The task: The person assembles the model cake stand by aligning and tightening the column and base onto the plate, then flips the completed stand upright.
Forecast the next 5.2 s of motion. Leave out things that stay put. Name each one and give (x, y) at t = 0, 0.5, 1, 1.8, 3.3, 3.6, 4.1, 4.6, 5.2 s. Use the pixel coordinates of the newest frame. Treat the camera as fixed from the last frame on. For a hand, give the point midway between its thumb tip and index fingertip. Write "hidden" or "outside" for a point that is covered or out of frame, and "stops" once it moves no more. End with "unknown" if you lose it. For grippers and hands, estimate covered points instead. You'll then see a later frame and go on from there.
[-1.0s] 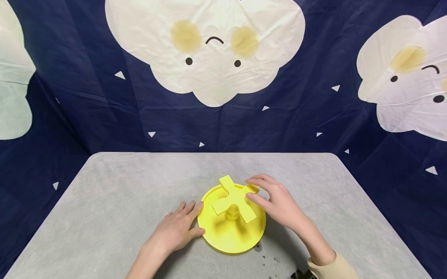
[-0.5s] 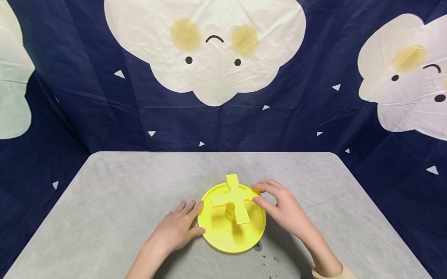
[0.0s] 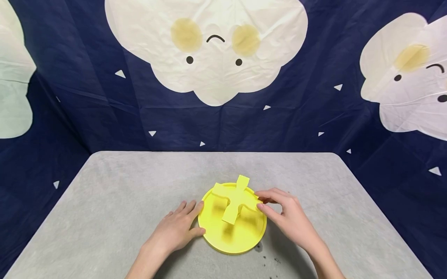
right hand: (249, 201) (248, 208) (250, 201) (246, 202) (243, 202) (243, 203) (244, 205) (244, 207) (232, 204)

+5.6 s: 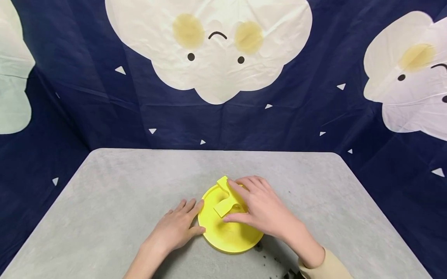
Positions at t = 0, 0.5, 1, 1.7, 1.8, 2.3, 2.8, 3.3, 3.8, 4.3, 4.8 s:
right hand: (219, 201) (217, 198) (218, 199) (236, 187) (241, 184) (256, 179) (258, 188) (255, 195) (252, 204) stops

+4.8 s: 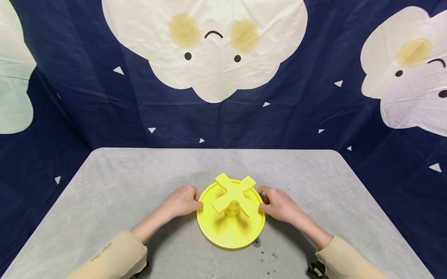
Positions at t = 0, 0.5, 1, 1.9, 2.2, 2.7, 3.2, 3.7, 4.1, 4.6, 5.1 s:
yellow cross-shaped stand base: (235, 192) (234, 190) (236, 186) (237, 178) (239, 177) (240, 176) (240, 175) (239, 174) (240, 174) (238, 179) (236, 185)
round yellow plate with column: (231, 214) (231, 212) (233, 207) (234, 202) (235, 201) (237, 198) (238, 195) (236, 186) (236, 179) (235, 172) (235, 166)
left hand: (189, 208) (190, 205) (192, 202) (199, 198) (200, 194) (202, 191) (202, 190) (200, 182) (200, 174) (199, 168) (198, 164)
right hand: (253, 201) (253, 200) (255, 194) (258, 191) (258, 191) (258, 188) (258, 185) (257, 177) (258, 171) (258, 165) (259, 162)

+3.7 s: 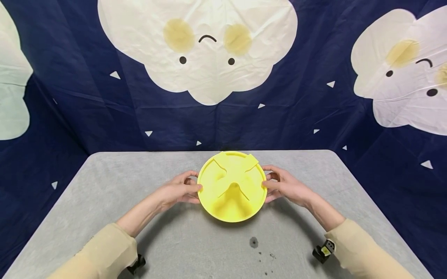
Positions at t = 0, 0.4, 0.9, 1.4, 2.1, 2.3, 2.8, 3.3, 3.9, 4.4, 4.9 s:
yellow cross-shaped stand base: (235, 174) (236, 175) (234, 179) (232, 185) (232, 199) (232, 202) (232, 207) (231, 206) (231, 205) (230, 207) (228, 213)
round yellow plate with column: (232, 187) (232, 180) (231, 173) (231, 167) (231, 163) (231, 164) (231, 165) (231, 172) (231, 176) (230, 178) (230, 181)
left hand: (197, 184) (197, 176) (195, 170) (195, 166) (195, 164) (194, 164) (195, 168) (195, 173) (195, 177) (195, 179) (194, 183)
right hand: (253, 178) (254, 172) (254, 165) (255, 162) (255, 164) (255, 167) (256, 171) (255, 174) (254, 178) (253, 180) (252, 184)

